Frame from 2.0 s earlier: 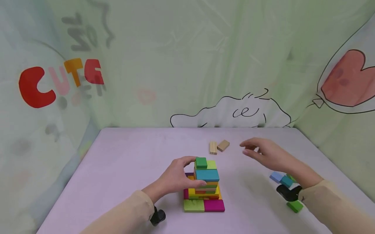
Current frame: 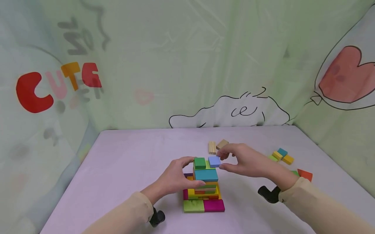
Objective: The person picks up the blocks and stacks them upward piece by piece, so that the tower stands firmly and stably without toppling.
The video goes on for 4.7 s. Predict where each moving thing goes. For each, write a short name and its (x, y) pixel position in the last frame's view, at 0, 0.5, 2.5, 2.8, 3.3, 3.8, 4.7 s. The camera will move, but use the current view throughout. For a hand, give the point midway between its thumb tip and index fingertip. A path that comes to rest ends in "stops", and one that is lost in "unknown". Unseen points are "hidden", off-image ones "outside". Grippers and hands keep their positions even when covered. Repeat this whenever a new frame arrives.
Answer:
green square block: hidden hidden (293, 201) (273, 197) (271, 197) (248, 176) (200, 172)
right hand: (226, 164) (222, 164) (302, 207) (283, 199) (283, 199) (260, 180) (215, 176)

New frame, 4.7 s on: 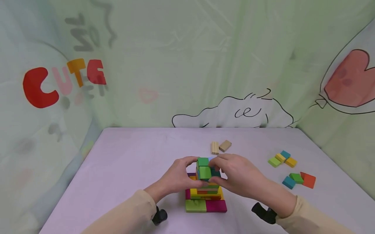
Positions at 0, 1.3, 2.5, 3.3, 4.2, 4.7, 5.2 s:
lime green square block: (274, 162) (274, 162) (263, 171) (225, 173) (220, 173) (217, 173) (216, 173)
right hand: (218, 176) (277, 154) (275, 173) (237, 176) (234, 180) (231, 179) (229, 179)

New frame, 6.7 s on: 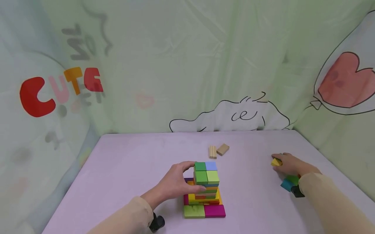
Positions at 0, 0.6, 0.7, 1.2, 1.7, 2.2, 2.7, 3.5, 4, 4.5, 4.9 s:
light yellow square block: (276, 162) (263, 177) (263, 177) (263, 181) (257, 185) (227, 160) (203, 162) stops
right hand: (281, 162) (269, 177) (269, 179) (273, 183) (267, 188) (238, 163) (214, 165) (212, 166) (227, 151) (274, 166) (278, 179)

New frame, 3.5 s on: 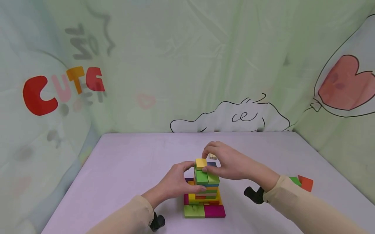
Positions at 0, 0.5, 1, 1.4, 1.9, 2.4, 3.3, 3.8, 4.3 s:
orange-yellow square block: hidden hidden (272, 178) (271, 180) (268, 190) (250, 173) (213, 164) stops
right hand: (213, 166) (228, 152) (274, 167) (278, 180) (278, 192) (260, 178) (224, 165) (223, 166) (234, 161)

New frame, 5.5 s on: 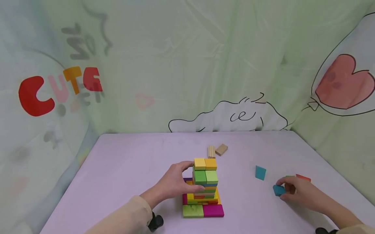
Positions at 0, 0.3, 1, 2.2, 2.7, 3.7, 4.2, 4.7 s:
teal square block: (279, 190) (280, 191) (251, 178) (202, 174) stops
green square block: hidden hidden hidden (291, 180) (291, 180) (291, 180) (291, 180) (283, 183)
right hand: (288, 192) (290, 192) (262, 182) (214, 178) (215, 177) (240, 162) (287, 167) (291, 185)

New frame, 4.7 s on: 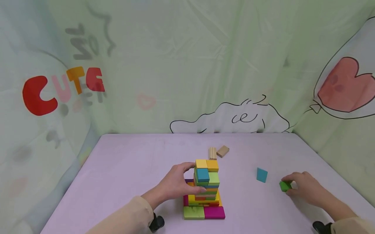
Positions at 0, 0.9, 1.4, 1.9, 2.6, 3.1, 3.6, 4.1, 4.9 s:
green square block: (285, 186) (276, 189) (235, 173) (217, 174) stops
right hand: (293, 187) (286, 190) (246, 177) (230, 178) (227, 178) (227, 179) (227, 181) (230, 176) (244, 155)

